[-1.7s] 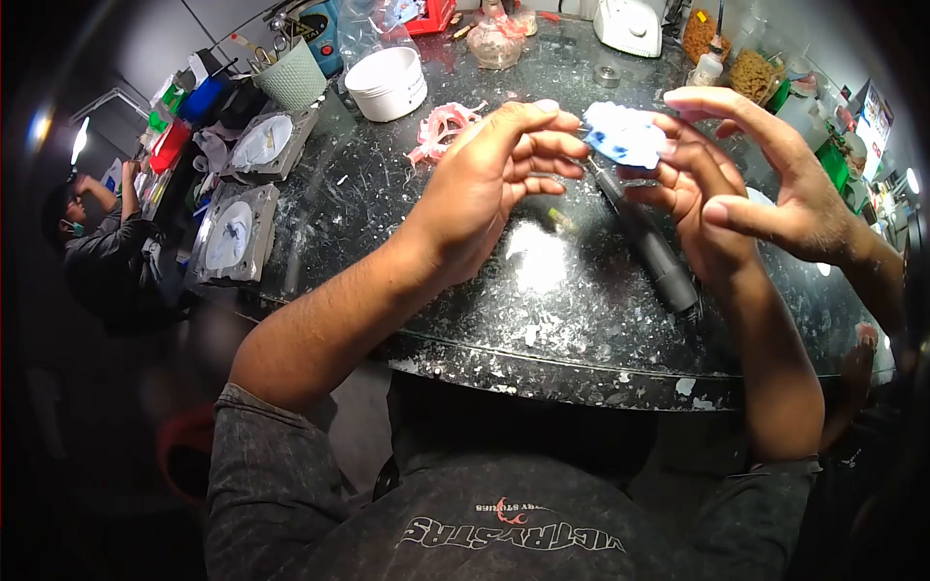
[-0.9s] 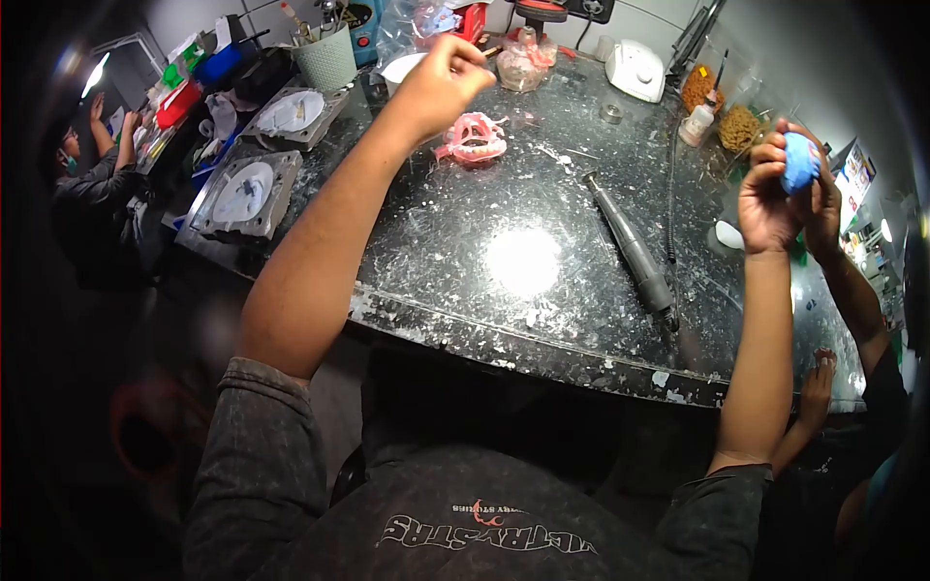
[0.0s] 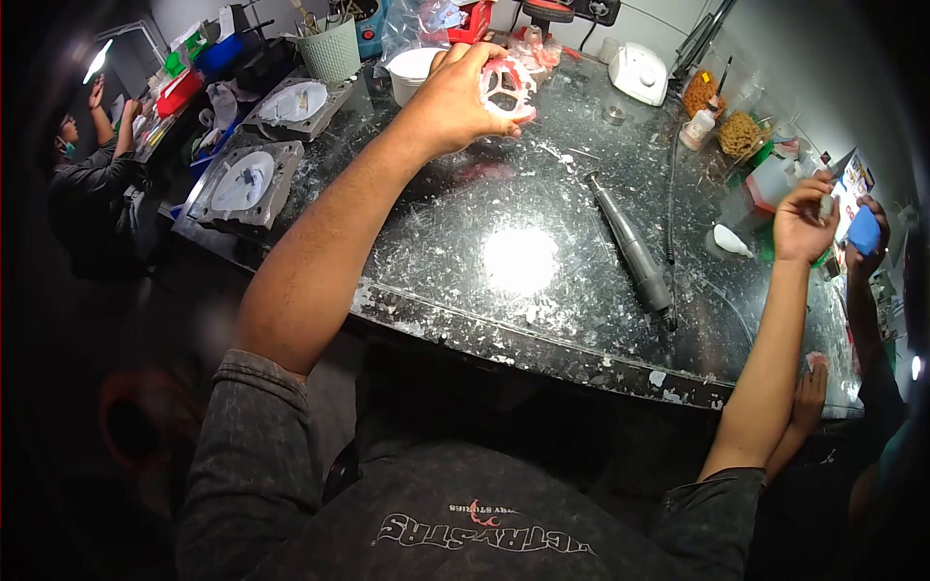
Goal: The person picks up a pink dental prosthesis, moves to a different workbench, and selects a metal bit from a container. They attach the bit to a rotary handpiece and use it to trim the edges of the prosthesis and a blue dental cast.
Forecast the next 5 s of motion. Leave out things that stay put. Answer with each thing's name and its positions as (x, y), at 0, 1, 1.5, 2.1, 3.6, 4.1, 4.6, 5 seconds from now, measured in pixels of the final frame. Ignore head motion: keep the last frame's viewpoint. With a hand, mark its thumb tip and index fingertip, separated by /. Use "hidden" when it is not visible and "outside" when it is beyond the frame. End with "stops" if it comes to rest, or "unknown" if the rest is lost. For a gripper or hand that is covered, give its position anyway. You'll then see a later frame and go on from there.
pink dental prosthesis: (506, 89) (538, 113) (570, 133) (571, 147) (578, 157) (581, 157) (578, 151) (575, 145)
black rotary handpiece: (632, 250) (680, 151) (680, 154) (652, 187) (649, 191) (648, 192) (650, 187) (660, 193)
left hand: (517, 129)/(502, 52) (516, 76)/(559, 97) (562, 100)/(572, 105) (564, 94)/(570, 103) (570, 107)/(569, 117) (572, 105)/(572, 118) (563, 98)/(570, 110) (553, 89)/(566, 107)
right hand: (838, 196)/(825, 168) (662, 139)/(671, 134) (661, 145)/(664, 132) (588, 210)/(646, 194) (588, 203)/(648, 199) (588, 204)/(648, 200) (592, 197)/(644, 196) (623, 188)/(619, 171)

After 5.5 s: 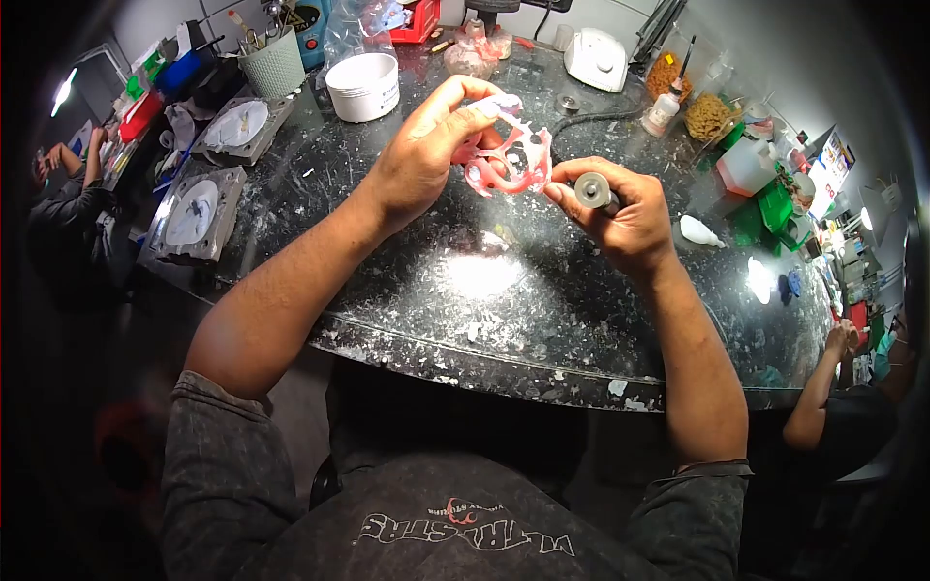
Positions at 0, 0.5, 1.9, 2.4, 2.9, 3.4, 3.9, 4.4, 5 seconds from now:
pink dental prosthesis: (509, 155) (509, 120) (531, 100) (539, 162) stops
black rotary handpiece: (607, 202) (632, 169) (629, 177) (634, 179) (629, 170) (611, 181) (611, 178) (606, 180) (603, 181)
left hand: (489, 101)/(507, 98) (488, 92)/(492, 75) (498, 121)/(509, 106) (511, 115)/(528, 113) (514, 129)/(525, 130) (512, 126)/(529, 125) (509, 127)/(524, 128) stops
right hand: (556, 202)/(551, 171) (597, 152)/(602, 117) (571, 158)/(591, 135) (586, 157)/(584, 149) (564, 175)/(607, 171) (548, 191)/(596, 170) (545, 199)/(586, 159) (543, 200)/(581, 160) (540, 202)/(576, 156)

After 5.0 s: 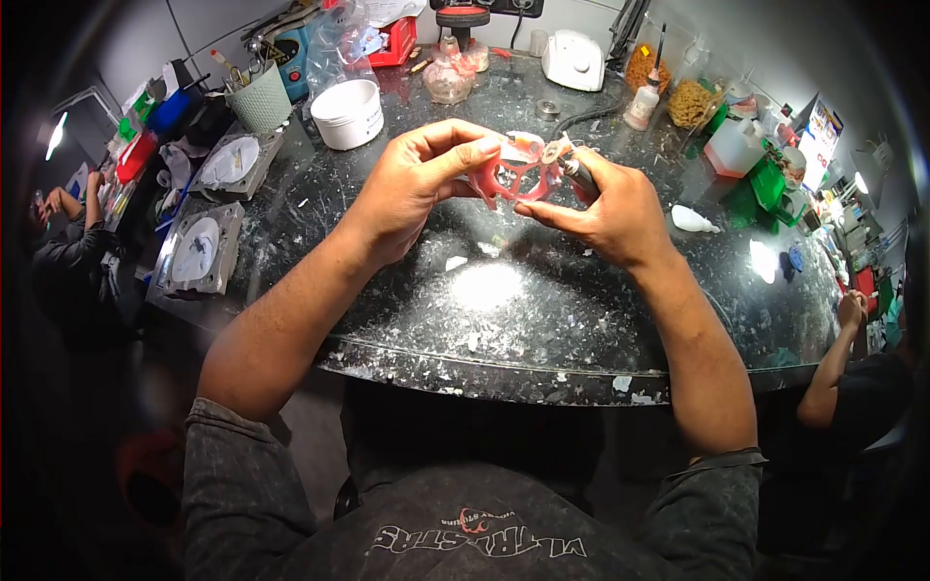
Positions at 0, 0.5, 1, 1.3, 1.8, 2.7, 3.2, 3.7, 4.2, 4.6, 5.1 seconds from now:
pink dental prosthesis: (519, 168) (518, 169) (519, 169) (519, 160) (526, 148) (540, 218) (531, 216) (523, 170) (515, 150) stops
black rotary handpiece: (584, 182) (584, 182) (584, 184) (587, 178) (602, 171) (582, 202) (577, 223) (602, 185) (574, 190) stops
left hand: (487, 143)/(500, 144) (489, 142)/(504, 145) (489, 143)/(503, 144) (482, 136)/(499, 136) (481, 134)/(503, 122) (514, 170)/(531, 204) (503, 161)/(526, 197) (482, 139)/(502, 148) (475, 129)/(499, 130) (487, 132)/(504, 125) (491, 135)/(506, 126)
right hand: (524, 210)/(556, 160) (525, 210)/(556, 162) (523, 211)/(556, 165) (525, 204)/(561, 166) (544, 183)/(579, 162) (543, 208)/(536, 156) (544, 220)/(526, 171) (537, 207)/(575, 165) (512, 223)/(558, 177) (517, 216)/(560, 187) unknown

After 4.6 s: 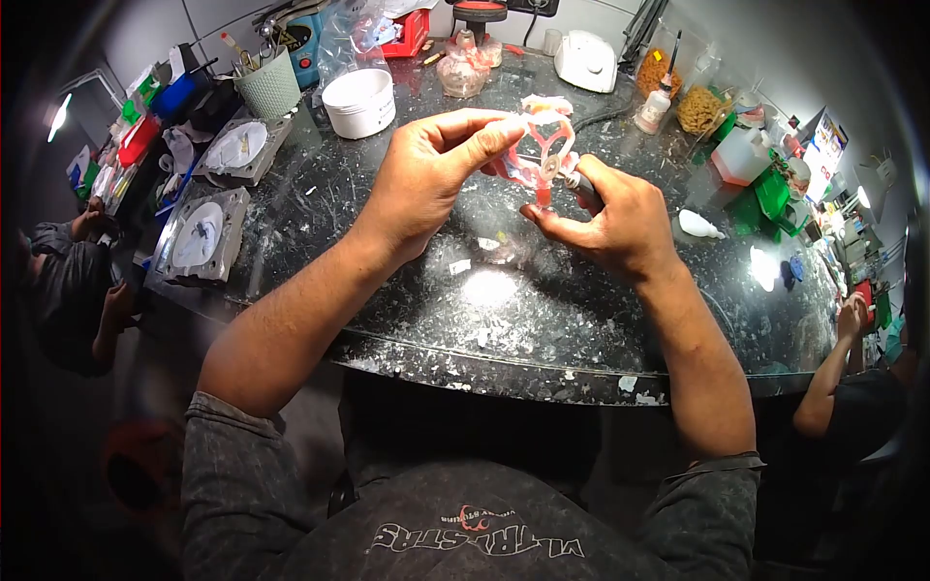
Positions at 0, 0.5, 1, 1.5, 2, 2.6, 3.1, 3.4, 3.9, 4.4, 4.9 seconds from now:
pink dental prosthesis: (539, 147) (541, 148) (541, 150) (542, 150) (542, 150) (542, 138) (551, 139) (543, 176) (532, 141) (531, 137) (571, 177)
black rotary handpiece: (587, 192) (585, 194) (584, 197) (584, 197) (585, 196) (617, 180) (626, 173) (622, 184) (619, 196) (610, 191) (635, 170)

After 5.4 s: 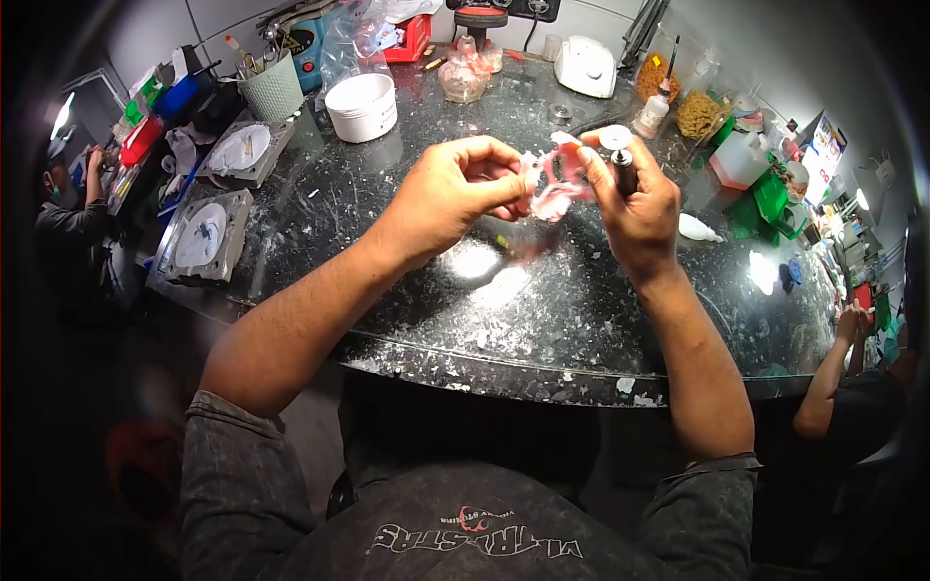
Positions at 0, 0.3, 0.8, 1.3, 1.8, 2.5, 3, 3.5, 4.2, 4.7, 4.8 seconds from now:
pink dental prosthesis: (555, 177) (551, 141) (564, 147) (565, 152) (567, 154) (568, 156) (569, 156) (568, 155) (539, 139) (537, 125) (542, 130)
black rotary handpiece: (625, 174) (603, 183) (598, 185) (597, 185) (595, 186) (597, 187) (597, 187) (596, 186) (607, 183) (626, 178) (634, 175)
left hand: (529, 180)/(531, 175) (516, 150)/(522, 135) (521, 157)/(529, 142) (527, 164)/(536, 148) (527, 165)/(537, 149) (527, 167)/(537, 151) (528, 165)/(539, 153) (526, 164)/(536, 150) (499, 135)/(512, 129) (522, 160)/(531, 126) (529, 169)/(539, 132)
right hand: (585, 152)/(594, 142) (548, 184)/(584, 166) (536, 196)/(581, 179) (535, 197)/(576, 168) (536, 199)/(572, 164) (537, 197)/(575, 169) (536, 199)/(571, 150) (536, 198)/(576, 168) (540, 196)/(592, 187) (575, 159)/(582, 149) (583, 154)/(582, 152)

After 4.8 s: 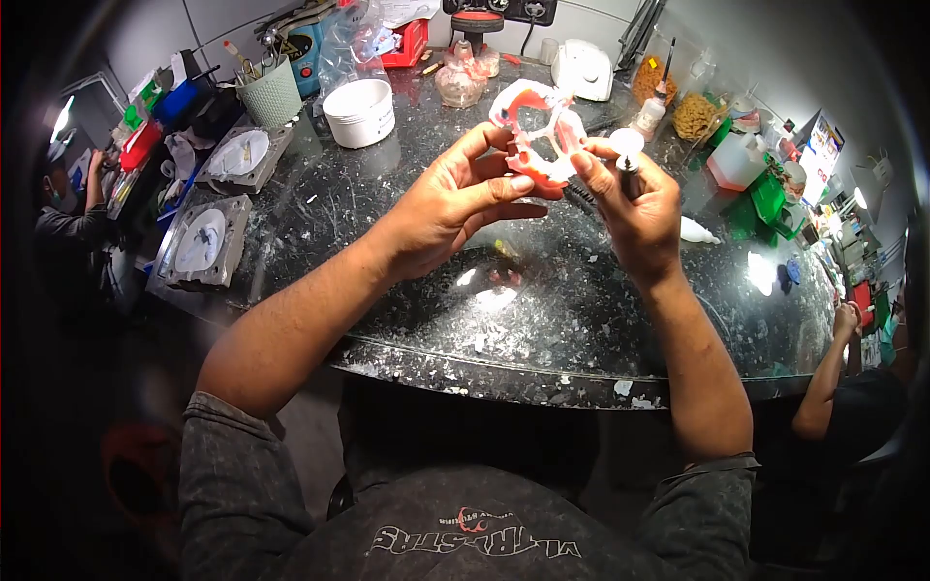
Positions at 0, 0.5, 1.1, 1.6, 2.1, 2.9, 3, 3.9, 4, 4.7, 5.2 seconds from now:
pink dental prosthesis: (538, 135) (551, 158) (546, 150) (554, 157) (547, 157) (549, 154) (551, 150) (522, 180) (517, 175) (515, 187) (515, 190)
black rotary handpiece: (629, 179) (635, 179) (632, 177) (598, 189) (598, 187) (615, 175) (621, 173) (606, 193) (606, 192) (587, 207) (586, 208)
left hand: (524, 174)/(534, 137) (504, 146)/(529, 139) (509, 146)/(523, 136) (516, 160)/(522, 136) (517, 155)/(526, 139) (518, 160)/(527, 139) (533, 176)/(537, 150) (516, 147)/(522, 151) (504, 139)/(512, 143) (512, 152)/(515, 148) (512, 152)/(518, 152)
right hand: (578, 158)/(578, 156) (583, 160)/(587, 158) (580, 163)/(597, 160) (535, 196)/(585, 181) (536, 194)/(586, 186) (571, 163)/(566, 159) (579, 157)/(567, 155) (549, 186)/(561, 167) (541, 205)/(579, 182) (533, 225)/(583, 201) (533, 226)/(583, 204)

